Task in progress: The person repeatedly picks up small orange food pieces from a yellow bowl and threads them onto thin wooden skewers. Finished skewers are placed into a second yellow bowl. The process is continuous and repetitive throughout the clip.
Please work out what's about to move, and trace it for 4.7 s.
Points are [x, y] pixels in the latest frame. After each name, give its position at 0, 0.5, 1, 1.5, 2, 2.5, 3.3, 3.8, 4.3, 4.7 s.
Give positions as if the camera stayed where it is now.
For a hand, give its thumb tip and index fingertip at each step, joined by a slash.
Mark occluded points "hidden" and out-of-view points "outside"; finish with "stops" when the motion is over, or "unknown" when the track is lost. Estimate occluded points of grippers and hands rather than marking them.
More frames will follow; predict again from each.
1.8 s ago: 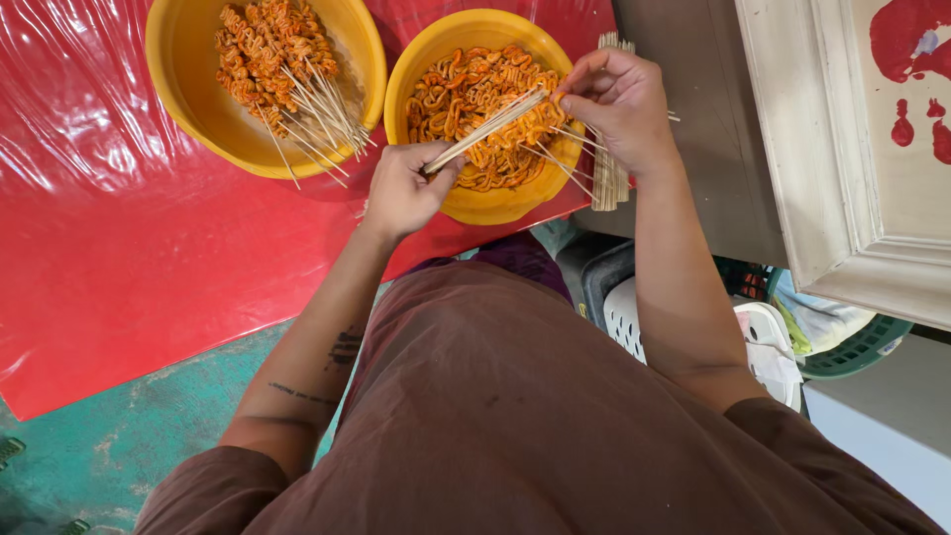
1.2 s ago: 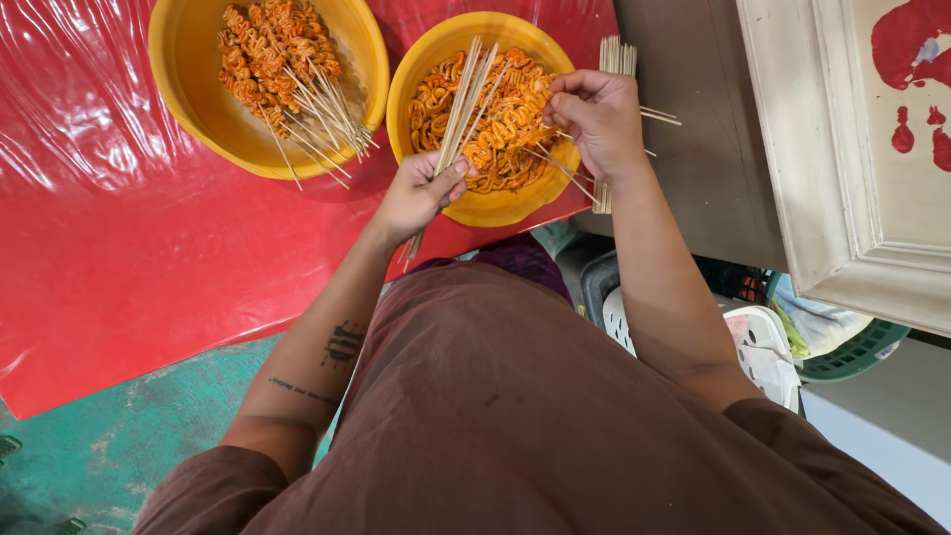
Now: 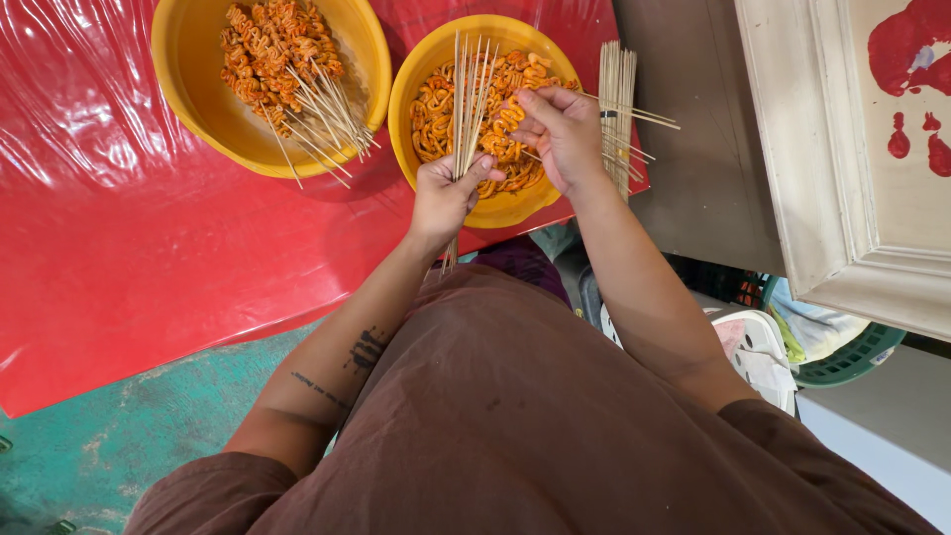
bundle of bare wooden skewers: [462, 137] [462, 133] [437, 134] [422, 163] [408, 147] [422, 149] [452, 148] [498, 139] [480, 114] [453, 161]
wooden skewer for orange food: [507, 119] [505, 110] [546, 56] [557, 102] hidden hidden hidden hidden hidden hidden
wooden skewer for orange food: hidden hidden hidden [439, 136] [434, 132] [445, 132] hidden hidden hidden [483, 162]
orange food strand: hidden hidden hidden hidden hidden [512, 175] [513, 147] [504, 158] [504, 169] [526, 149]
left hand: [485, 160]/[492, 162] [486, 151]/[495, 154] [454, 137]/[466, 149] [438, 178]/[436, 176] [429, 158]/[419, 144] [432, 161]/[437, 159] [482, 180]/[473, 170] [493, 169]/[491, 159] [481, 136]/[477, 142] [467, 190]/[470, 188]
right hand: [529, 94]/[526, 94] [514, 121]/[517, 112] [547, 86]/[548, 75] [536, 110]/[525, 100] [504, 168]/[497, 163] [505, 174]/[517, 163] [526, 149]/[524, 140] [511, 159]/[506, 157] [502, 161]/[501, 159] [535, 139]/[527, 128]

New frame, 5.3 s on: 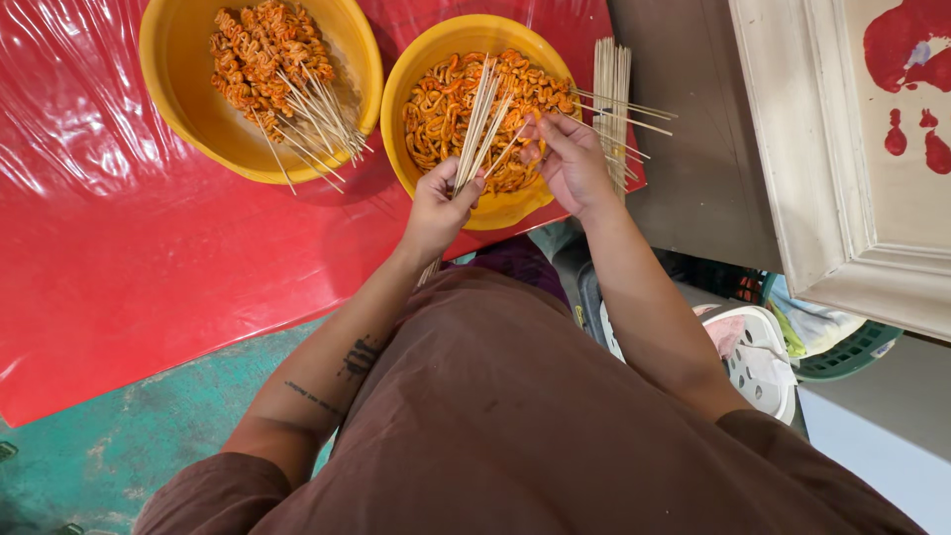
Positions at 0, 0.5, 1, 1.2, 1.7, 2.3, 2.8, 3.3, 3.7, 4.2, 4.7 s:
bundle of bare wooden skewers: [471, 149] [476, 148] [479, 149] [471, 136] [482, 137] [485, 137] [475, 125] [487, 130] [488, 137] [488, 116] [493, 127]
wooden skewer for orange food: [499, 159] [502, 160] [500, 163] [496, 149] [509, 147] [506, 151] [504, 134] [516, 136] [516, 136] [516, 125] [522, 132]
orange food strand: [533, 134] [537, 133] [530, 151] [532, 134] [547, 115] [532, 128] [534, 119] [544, 114] [535, 122] [526, 118] [543, 117]
left hand: [481, 180]/[481, 180] [485, 177]/[489, 181] [487, 174]/[489, 179] [484, 163]/[489, 163] [490, 165]/[494, 170] [490, 167]/[492, 172] [490, 151]/[494, 151] [492, 160]/[492, 165] [490, 159]/[483, 176] [498, 143]/[503, 144] [496, 156]/[497, 162]
right hand: [546, 122]/[533, 119] [551, 123]/[537, 121] [530, 146]/[519, 149] [537, 148]/[531, 128] [562, 106]/[570, 92] [535, 128]/[540, 101] [550, 123]/[553, 105] [564, 100]/[572, 84] [545, 121]/[552, 91] [541, 131]/[543, 105] [577, 93]/[578, 79]

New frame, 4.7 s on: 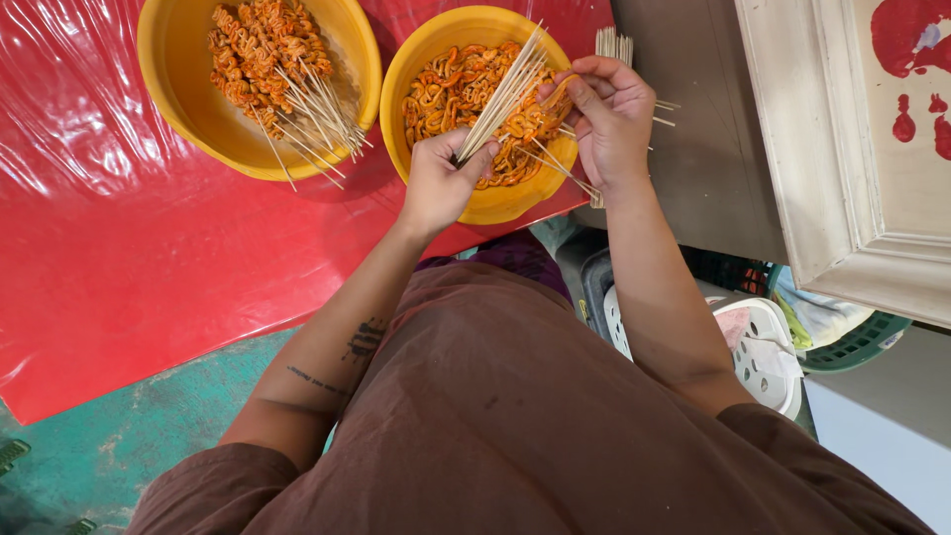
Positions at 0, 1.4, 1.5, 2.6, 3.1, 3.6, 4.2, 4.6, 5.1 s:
orange food strand: [541, 107] [531, 123] [531, 126] [541, 120] [529, 111] [546, 108] [538, 123] [545, 109] [546, 110]
right hand: [575, 82]/[577, 67] [542, 114]/[552, 88] [538, 120]/[547, 88] [567, 94]/[579, 74] [554, 119]/[556, 88] [582, 82]/[590, 67] [559, 113]/[559, 85] [590, 84]/[583, 77] [584, 86]/[600, 68]

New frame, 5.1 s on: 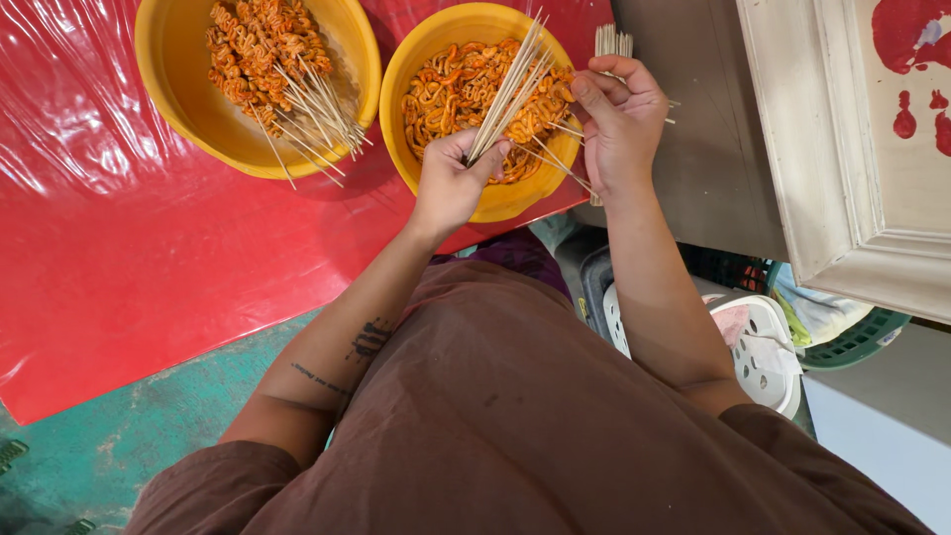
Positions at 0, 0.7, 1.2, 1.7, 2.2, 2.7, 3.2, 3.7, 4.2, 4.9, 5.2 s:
bundle of bare wooden skewers: [498, 114] [501, 115] [499, 129] [485, 130] [487, 135] [488, 132] [482, 131] [468, 130] [396, 175] [389, 141] [386, 142]
wooden skewer for orange food: [535, 116] [541, 115] [544, 114] [534, 113] [533, 124] [536, 119] [532, 115] [513, 114] [429, 132] [422, 115] [418, 113]
orange food strand: [544, 107] [549, 107] [558, 96] [546, 93] [543, 109] [546, 100] [544, 97] [522, 97] [430, 122] [423, 103] [419, 100]
left hand: [506, 146]/[511, 145] [509, 148]/[512, 152] [512, 154]/[515, 158] [510, 148]/[512, 160] [509, 160]/[510, 173] [509, 159]/[514, 162] [506, 153]/[510, 158] [490, 148]/[499, 147] [419, 181]/[427, 172] [411, 157]/[420, 151] [416, 157]/[419, 158]
right hand: [582, 83]/[598, 64] [579, 85]/[590, 66] [574, 82]/[572, 62] [556, 96]/[550, 79] [571, 83]/[556, 83] [554, 96]/[553, 85] [530, 118]/[533, 97] [514, 117]/[513, 94] [468, 181]/[461, 177] [458, 193]/[458, 182] [459, 197]/[459, 193]

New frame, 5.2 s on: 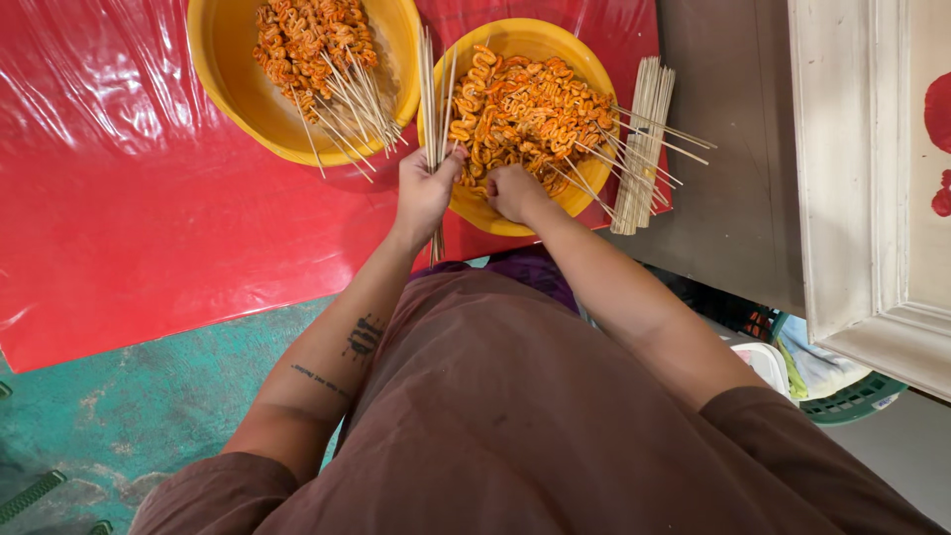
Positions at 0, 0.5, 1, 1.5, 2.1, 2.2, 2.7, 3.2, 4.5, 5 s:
bundle of bare wooden skewers: [434, 134] [486, 131] [482, 96] [512, 119] [466, 126] [464, 125] [453, 142] [464, 141] [479, 131] [482, 133]
wooden skewer for orange food: [470, 108] [509, 130] [506, 92] [533, 118] [502, 110] [498, 108] [490, 132] [507, 133] [537, 141] [542, 141]
orange food strand: [473, 97] [513, 122] hidden hidden [507, 98] [503, 97] [493, 125] [511, 128] [537, 141] [538, 143]
orange food strand: hidden [518, 165] [517, 155] [527, 162] [556, 159] [550, 158] hidden hidden hidden hidden
left hand: [461, 153]/[464, 154] [512, 172]/[496, 164] [480, 135]/[480, 123] [518, 163]/[518, 156] [492, 148]/[495, 152] [486, 147]/[491, 149] [473, 156]/[482, 163] [485, 162]/[491, 173] [496, 165]/[498, 169] [498, 165]/[501, 169]
right hand: [492, 198]/[493, 193] [517, 171]/[520, 153] [550, 184]/[550, 168] [523, 169]/[519, 152] [564, 134]/[558, 134] [547, 141]/[546, 153] [507, 179]/[508, 183] [520, 155]/[518, 147] [582, 133]/[587, 109] [619, 101]/[631, 93]

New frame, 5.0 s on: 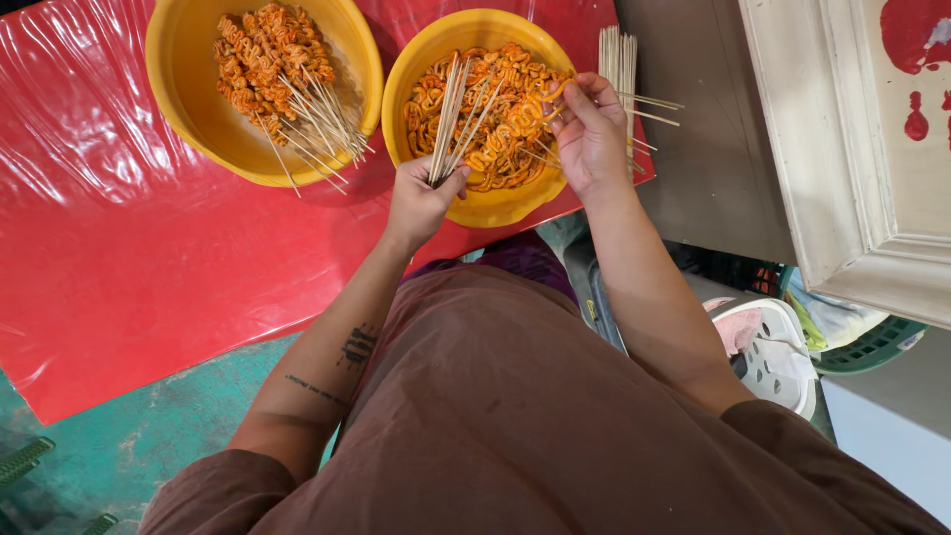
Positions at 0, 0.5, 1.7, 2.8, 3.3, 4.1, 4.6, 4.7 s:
bundle of bare wooden skewers: [444, 141] [453, 148] [419, 138] [411, 141] [411, 136] [395, 99] [411, 130] [410, 134]
wooden skewer for orange food: [504, 140] [505, 139] [467, 119] [538, 58] [552, 86] hidden hidden hidden
orange food strand: [501, 143] [502, 142] [467, 119] [517, 54] hidden hidden hidden hidden
left hand: [465, 170]/[469, 173] [459, 171]/[460, 176] [442, 150]/[447, 161] [401, 153]/[433, 145] [455, 163]/[426, 136] [403, 94]/[422, 100] [422, 141]/[431, 156] [419, 150]/[429, 161]
right hand: [572, 89]/[583, 80] [553, 103]/[563, 87] [540, 111]/[528, 110] [526, 56]/[524, 36] [521, 92]/[528, 72] [491, 150]/[486, 138] [518, 166]/[513, 160] [513, 168]/[512, 159]

